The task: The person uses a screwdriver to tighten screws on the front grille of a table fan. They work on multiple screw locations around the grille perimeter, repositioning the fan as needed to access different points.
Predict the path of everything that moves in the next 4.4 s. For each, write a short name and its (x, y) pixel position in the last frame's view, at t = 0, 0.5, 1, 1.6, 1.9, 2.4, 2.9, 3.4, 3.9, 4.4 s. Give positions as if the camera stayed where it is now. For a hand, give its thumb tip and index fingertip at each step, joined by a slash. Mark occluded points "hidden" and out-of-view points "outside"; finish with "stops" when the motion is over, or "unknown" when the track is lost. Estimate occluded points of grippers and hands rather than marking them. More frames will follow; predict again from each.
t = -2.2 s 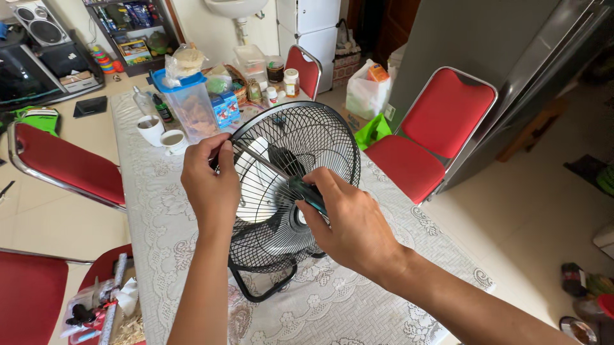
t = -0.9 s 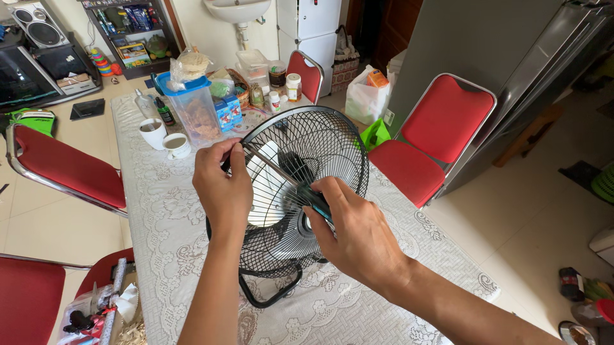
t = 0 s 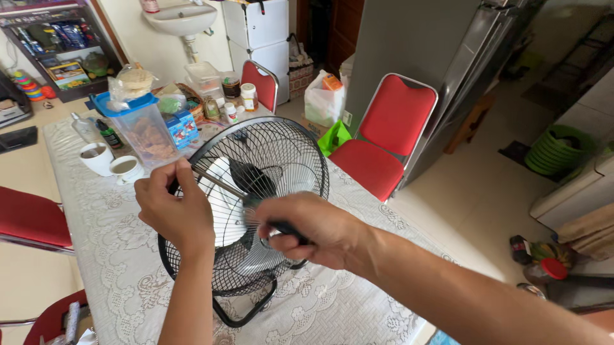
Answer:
screwdriver with dark green handle: (249, 199) (243, 207) (245, 198) (248, 205) (244, 196) (239, 198) (240, 191) (245, 193) (242, 192) (244, 202)
black wire-grille table fan: (246, 206) (243, 205) (242, 207) (244, 210) (238, 209) (233, 210) (230, 208) (238, 206) (238, 208) (244, 210)
right hand: (262, 215)/(267, 216) (249, 227)/(259, 215) (250, 204)/(263, 201) (260, 185)/(261, 221) (258, 216)/(266, 203) (245, 195)/(249, 228) (256, 217)/(255, 191) (255, 185)/(246, 212) (252, 214)/(263, 200) (256, 192)/(247, 214)

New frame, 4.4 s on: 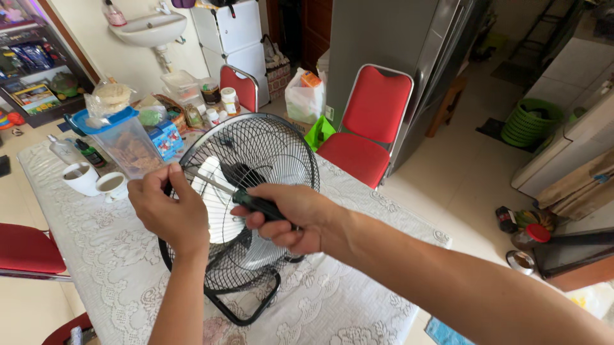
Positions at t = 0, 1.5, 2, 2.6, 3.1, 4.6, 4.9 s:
screwdriver with dark green handle: (239, 196) (231, 180) (230, 186) (232, 195) (239, 313) (226, 313) (234, 305)
left hand: (172, 163)/(172, 174) (173, 164)/(172, 174) (172, 162)/(171, 171) (156, 188)/(152, 177) (175, 291)/(173, 276) (176, 278)/(172, 271) (174, 283)/(169, 273)
right hand: (249, 185)/(243, 208) (250, 200)/(257, 190) (234, 184)/(236, 210) (236, 191)/(249, 227) (249, 337)/(254, 311) (230, 323)/(241, 312) (256, 293)/(262, 315)

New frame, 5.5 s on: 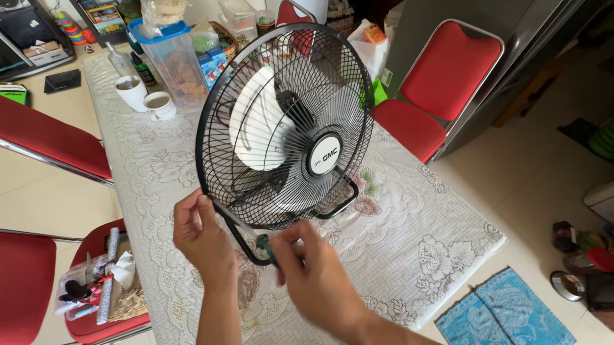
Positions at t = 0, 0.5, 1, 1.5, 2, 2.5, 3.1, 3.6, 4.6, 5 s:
right hand: (276, 242)/(279, 248) (278, 247)/(290, 237) (281, 222)/(284, 241) (268, 261)/(280, 252) (282, 236)/(279, 242) (269, 240)/(280, 233) (271, 261)/(276, 248) (285, 226)/(279, 251) (280, 230)/(278, 253) (282, 260)/(279, 239)

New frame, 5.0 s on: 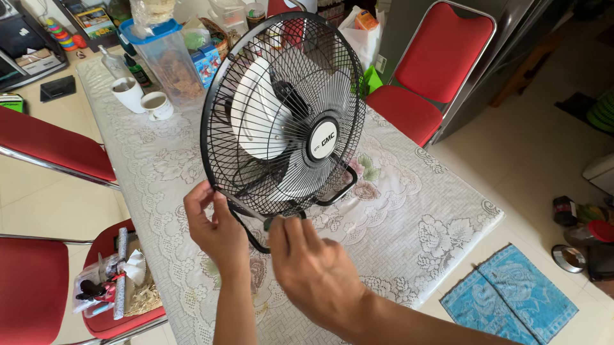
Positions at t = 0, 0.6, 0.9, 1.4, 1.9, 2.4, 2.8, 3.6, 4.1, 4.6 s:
screwdriver with dark green handle: (268, 222) (257, 239) (262, 234) (327, 274) (320, 262) (317, 260) (318, 259) (318, 244) (320, 250) (322, 247)
black wire-grille table fan: (283, 119) (287, 124) (286, 121) (279, 124) (273, 130) stops
left hand: (219, 196)/(214, 185) (221, 197)/(213, 189) (219, 198)/(211, 188) (259, 223)/(257, 217) (278, 223)/(280, 221) (277, 220)/(280, 220) (276, 221)/(279, 219) (278, 222)/(281, 225) (280, 222)/(283, 228) (287, 225)/(277, 220)
right hand: (288, 246)/(284, 227) (262, 232)/(258, 255) (268, 223)/(253, 250) (328, 285)/(326, 280) (321, 271)/(322, 264) (317, 269)/(320, 264) (318, 269)/(322, 257) (335, 252)/(326, 230) (327, 243)/(329, 256) (324, 271)/(335, 242)

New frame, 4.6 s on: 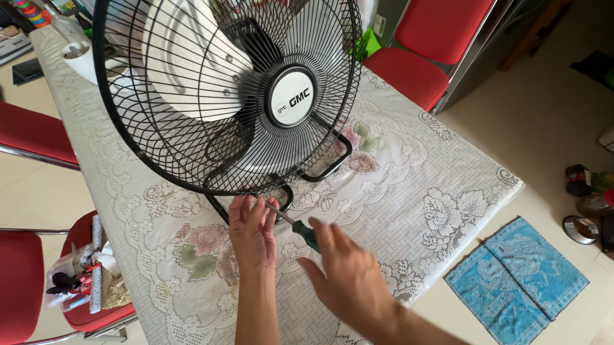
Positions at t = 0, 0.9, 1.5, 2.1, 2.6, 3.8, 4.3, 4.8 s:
screwdriver with dark green handle: (297, 226) (298, 228) (297, 232) (295, 234) (290, 233) (381, 201) (370, 166) (367, 167)
black wire-grille table fan: (230, 82) (232, 81) (232, 82) (233, 81) (230, 82) (230, 85) (215, 92) (213, 97)
left hand: (259, 202)/(248, 196) (261, 198)/(248, 198) (262, 197)/(248, 198) (259, 198)/(250, 199) (246, 202)/(247, 196) (318, 174)/(314, 171) (325, 145)/(326, 137) (322, 152)/(326, 142)
right hand: (301, 256)/(315, 219) (307, 253)/(317, 236) (305, 265)/(311, 233) (311, 230)/(296, 247) (292, 252)/(306, 235) (380, 211)/(383, 212) (371, 174)/(374, 171) (369, 176)/(373, 165)

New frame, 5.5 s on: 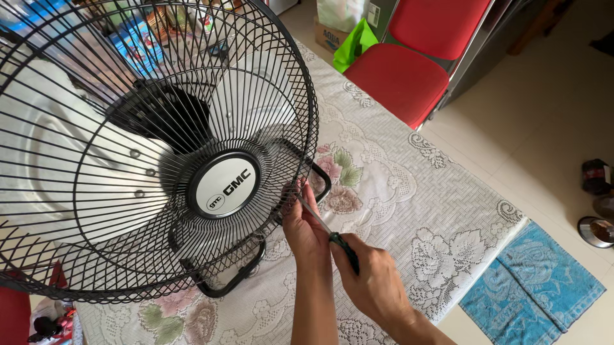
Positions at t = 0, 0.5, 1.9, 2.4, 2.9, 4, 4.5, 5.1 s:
screwdriver with dark green handle: (335, 237) (334, 238) (335, 230) (341, 223) (333, 227) (338, 226) (336, 228) (342, 232)
black wire-grille table fan: (158, 149) (157, 150) (154, 148) (154, 141) (151, 141) (150, 139) (152, 137) (176, 155)
right hand: (335, 248)/(338, 243) (334, 246)/(337, 240) (350, 239)/(358, 235) (356, 255)/(370, 238) (358, 228)/(347, 251) (351, 253)/(366, 241) (346, 245)/(359, 254) (355, 237)/(350, 256)

